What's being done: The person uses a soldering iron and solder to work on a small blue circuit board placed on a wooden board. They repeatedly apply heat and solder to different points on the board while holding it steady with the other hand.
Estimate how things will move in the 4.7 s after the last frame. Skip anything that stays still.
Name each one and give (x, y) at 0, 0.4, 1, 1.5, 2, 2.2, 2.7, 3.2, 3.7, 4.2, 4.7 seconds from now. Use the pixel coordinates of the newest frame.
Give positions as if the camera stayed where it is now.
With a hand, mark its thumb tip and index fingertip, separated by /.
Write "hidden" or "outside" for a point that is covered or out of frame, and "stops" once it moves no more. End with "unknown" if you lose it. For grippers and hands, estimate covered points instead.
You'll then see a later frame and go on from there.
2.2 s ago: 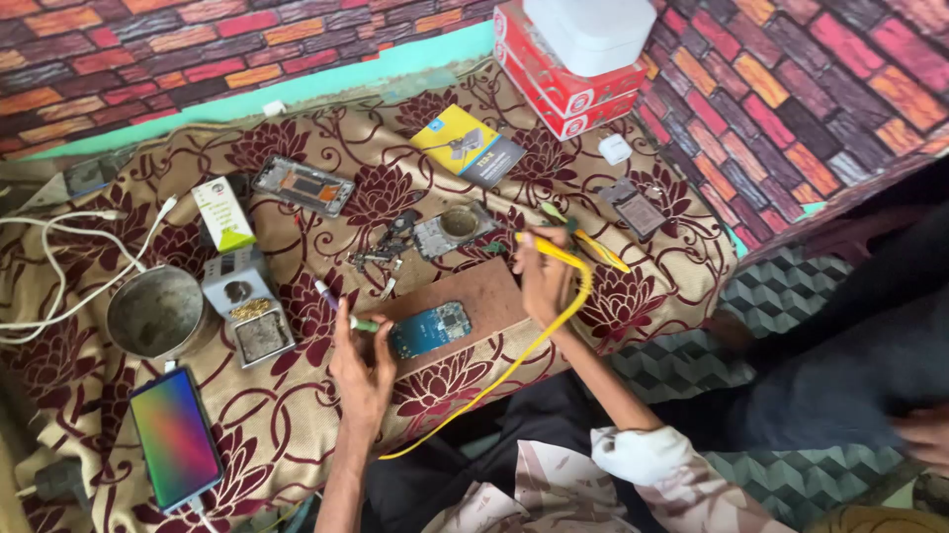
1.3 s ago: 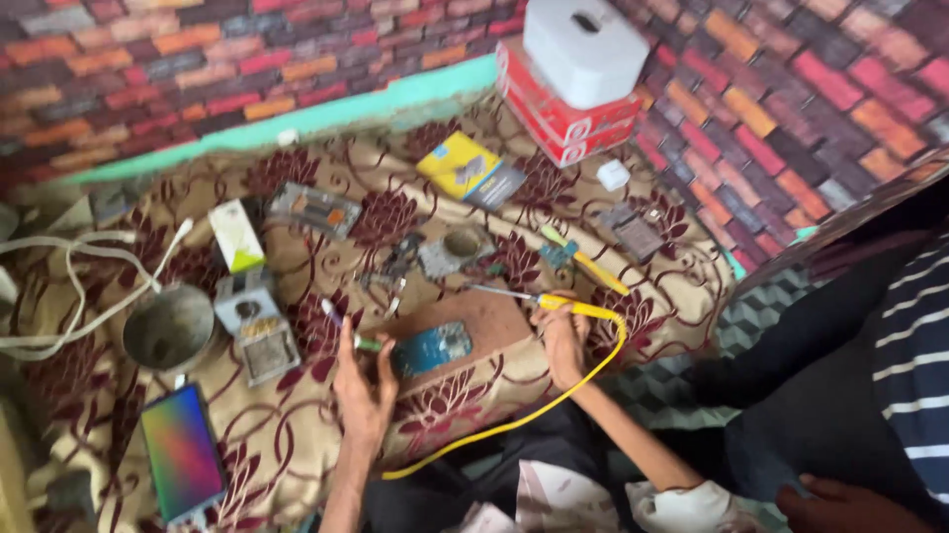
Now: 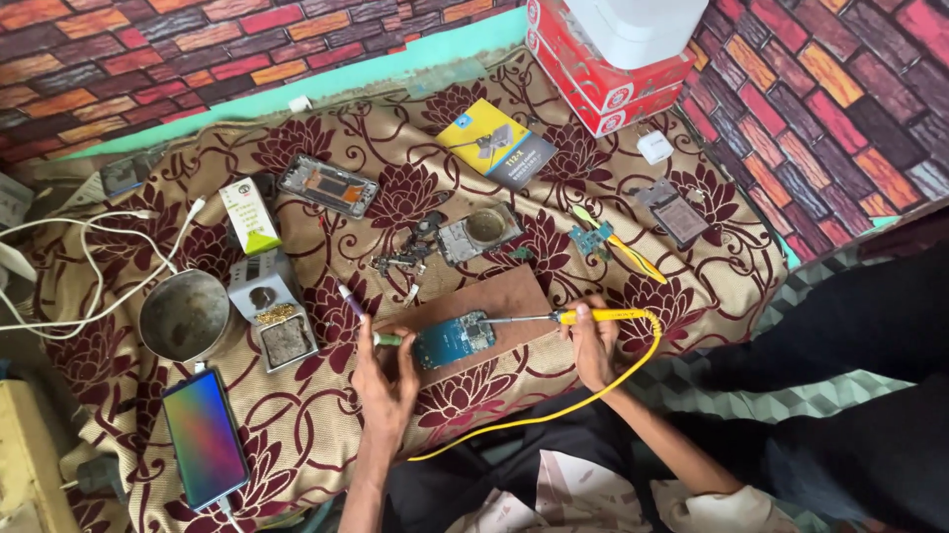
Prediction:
yellow soldering iron: (575, 317) (581, 322) (578, 289) (582, 270) (577, 273) (572, 276) (559, 277) (562, 290) (562, 289) (553, 230) (585, 254)
green-handled screwdriver with white cap: (387, 339) (391, 338) (398, 334) (401, 333) (402, 332) (403, 331) (408, 332) (406, 335) (406, 331) (408, 327) (395, 331)
left hand: (404, 339)/(368, 319) (409, 339)/(371, 317) (416, 336)/(374, 310) (418, 332)/(379, 307) (421, 334)/(381, 309) (421, 332)/(386, 302) (421, 333)/(390, 315) (415, 332)/(387, 319) (409, 325)/(385, 311) (419, 323)/(389, 308) (405, 329)/(371, 314)
right hand: (580, 308)/(570, 316) (582, 310)/(579, 320) (571, 281)/(567, 286) (581, 255)/(574, 271) (570, 261)/(565, 273) (568, 263)/(563, 276) (541, 281)/(544, 280) (542, 302)/(546, 292) (544, 300)/(544, 295) (541, 225)/(540, 221) (596, 245)/(574, 249)

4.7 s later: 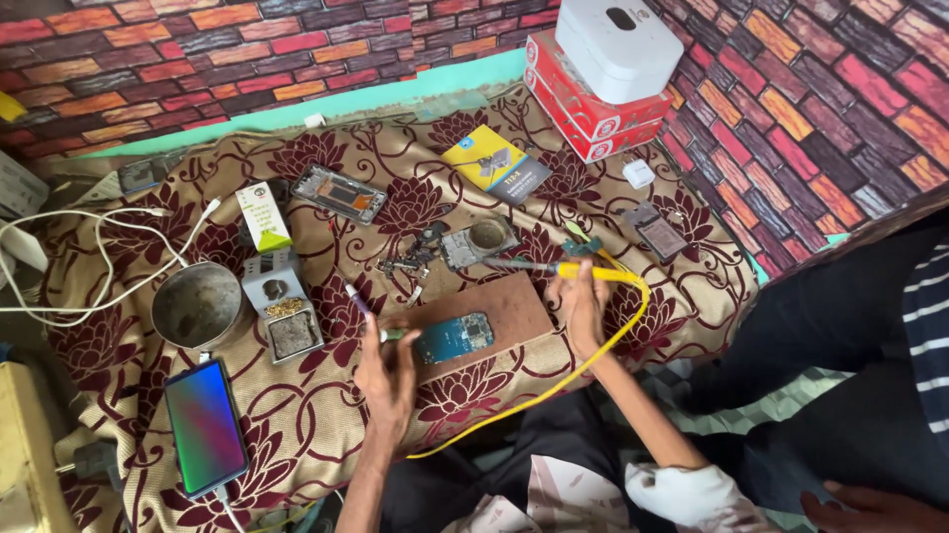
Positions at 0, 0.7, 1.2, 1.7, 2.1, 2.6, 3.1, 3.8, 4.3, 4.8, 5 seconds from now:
yellow soldering iron: (574, 271) (570, 313) (570, 314) (580, 316) (573, 319) (574, 318) (570, 316) (563, 306) (537, 283) (560, 251) (541, 241)
left hand: (402, 335)/(373, 315) (402, 335)/(365, 316) (411, 339)/(375, 320) (415, 340)/(370, 319) (419, 338)/(373, 317) (420, 335)/(380, 317) (424, 334)/(376, 303) (425, 332)/(383, 307) (422, 326)/(383, 298) (413, 323)/(366, 293) (412, 325)/(369, 293)
right hand: (584, 262)/(563, 266) (580, 305)/(562, 307) (581, 306)/(563, 310) (595, 307)/(577, 310) (584, 309)/(568, 311) (583, 308)/(568, 311) (581, 301)/(570, 312) (560, 298)/(564, 306) (525, 279)/(539, 290) (556, 248)/(553, 248) (531, 235)/(529, 239)

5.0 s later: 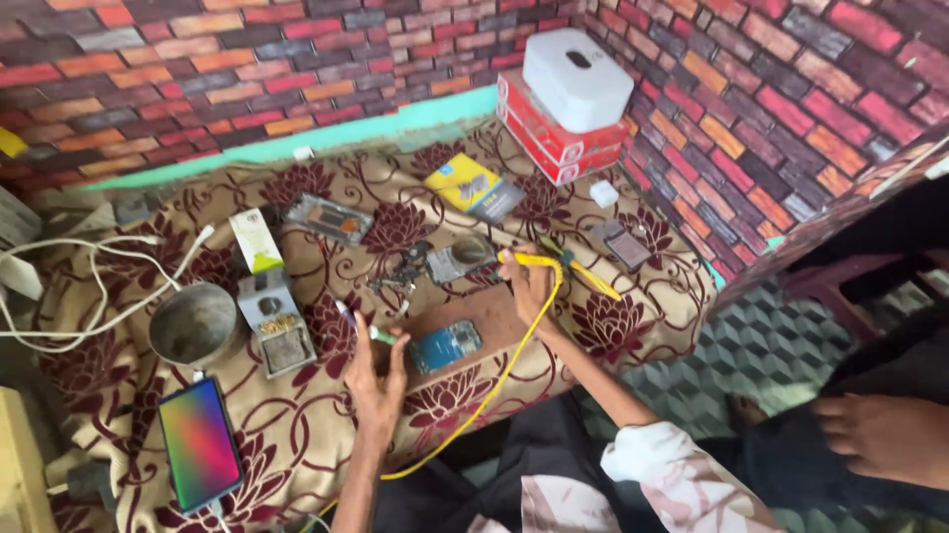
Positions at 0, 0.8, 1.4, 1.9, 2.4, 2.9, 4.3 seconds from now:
yellow soldering iron: (519, 259) (547, 314) (543, 314) (539, 313) (522, 291) (523, 264) (548, 328)
right hand: (510, 254)/(508, 258) (556, 297)/(540, 308) (550, 301)/(537, 309) (535, 304)/(537, 315) (510, 289)/(519, 300) (517, 256)/(514, 265) (559, 312)/(543, 322)

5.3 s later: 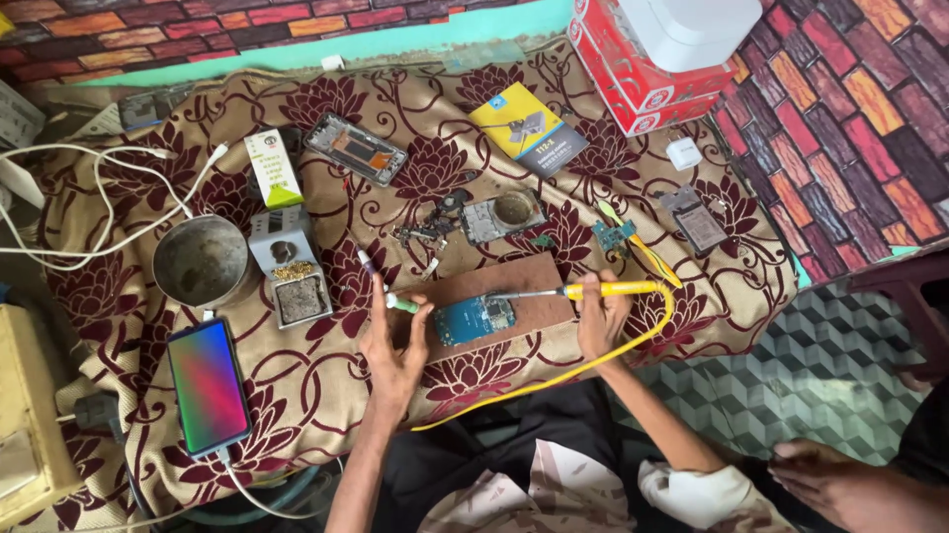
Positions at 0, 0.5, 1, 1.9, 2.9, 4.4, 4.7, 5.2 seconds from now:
yellow soldering iron: (581, 290) (559, 254) (566, 262) (586, 223) (579, 295) (575, 307) (574, 315) (564, 345)
green-handled screwdriver with white cap: (402, 303) (409, 303) (404, 304) (396, 295) (389, 304) (378, 337) (387, 313) (451, 260)
left hand: (424, 307)/(378, 275) (429, 309)/(382, 272) (423, 308)/(376, 273) (416, 300)/(371, 264) (406, 303)/(364, 276) (393, 334)/(374, 326) (397, 308)/(390, 301) (461, 259)/(454, 247)
right hand: (588, 277)/(578, 293) (543, 246)/(568, 265) (543, 257)/(555, 278) (576, 224)/(577, 218) (592, 295)/(572, 287) (583, 299)/(570, 296) (583, 305)/(570, 303) (572, 342)/(562, 337)

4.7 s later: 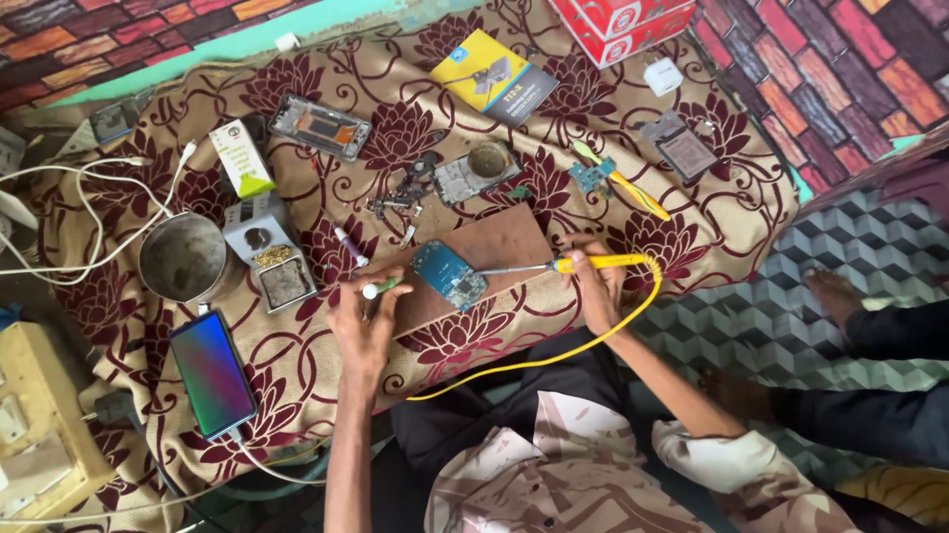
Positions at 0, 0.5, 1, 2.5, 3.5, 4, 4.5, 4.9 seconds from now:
yellow soldering iron: (571, 265) (561, 296) (557, 277) (569, 265) (545, 245) (546, 242) (545, 243) (555, 243)
small blue circuit board: (448, 275) (462, 264) (460, 265) (478, 267) stops
green-handled screwdriver with white cap: (380, 287) (436, 227) (400, 305) (424, 281) (403, 263) (414, 264) (417, 266) (423, 267)
left hand: (390, 281)/(381, 275) (446, 223)/(437, 212) (418, 302)/(393, 291) (437, 279)/(397, 249) (418, 266)/(387, 234) (422, 265)/(402, 234) (427, 269)/(411, 240) (432, 269)/(417, 245)
right hand: (579, 254)/(566, 254) (568, 292)/(559, 289) (565, 269)/(555, 268) (580, 254)/(564, 259) (534, 240)/(536, 246) (533, 236)/(546, 248) (532, 236)/(548, 245) (551, 234)/(549, 241)

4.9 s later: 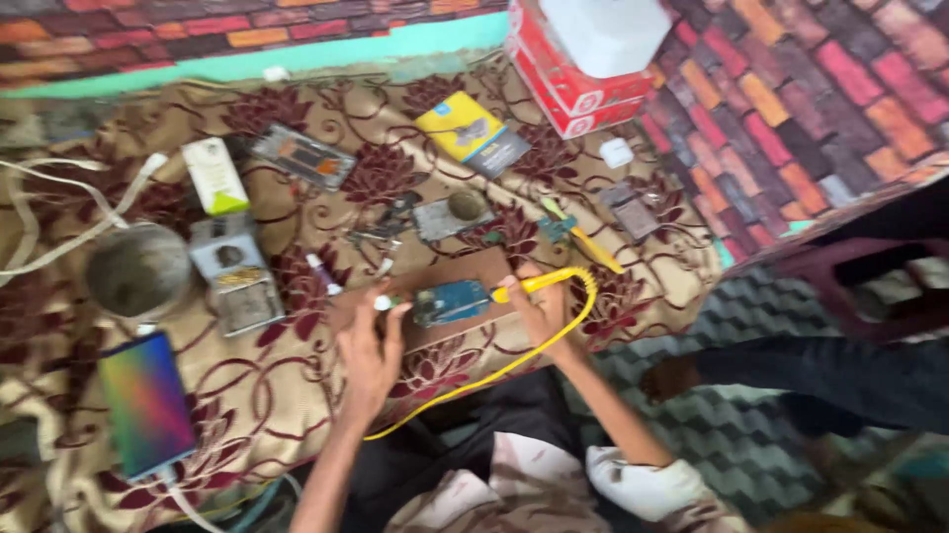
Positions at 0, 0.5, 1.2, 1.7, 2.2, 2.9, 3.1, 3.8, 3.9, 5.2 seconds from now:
yellow soldering iron: (517, 289) (558, 309) (683, 353) (532, 321) (520, 322) (502, 304) (496, 300) (508, 324) (513, 331) (530, 309)
green-handled screwdriver with white cap: (390, 302) (371, 310) (385, 310) (391, 319) (390, 326) (389, 311) (387, 310) (385, 321) (385, 324) (398, 326)
left hand: (399, 304)/(386, 280) (380, 310)/(371, 295) (391, 313)/(379, 294) (399, 319)/(385, 300) (394, 321)/(383, 313) (395, 313)/(384, 303) (394, 311)/(383, 302) (391, 319)/(381, 311) (390, 321)/(383, 314) (403, 321)/(396, 315)
right hand: (515, 280)/(512, 286) (566, 312)/(556, 300) (688, 380)/(686, 344) (547, 317)/(534, 314) (529, 314)/(518, 318) (495, 296)/(499, 300) (488, 293)/(494, 297) (506, 315)/(508, 319) (510, 319)/(511, 322) (541, 300)/(529, 304)

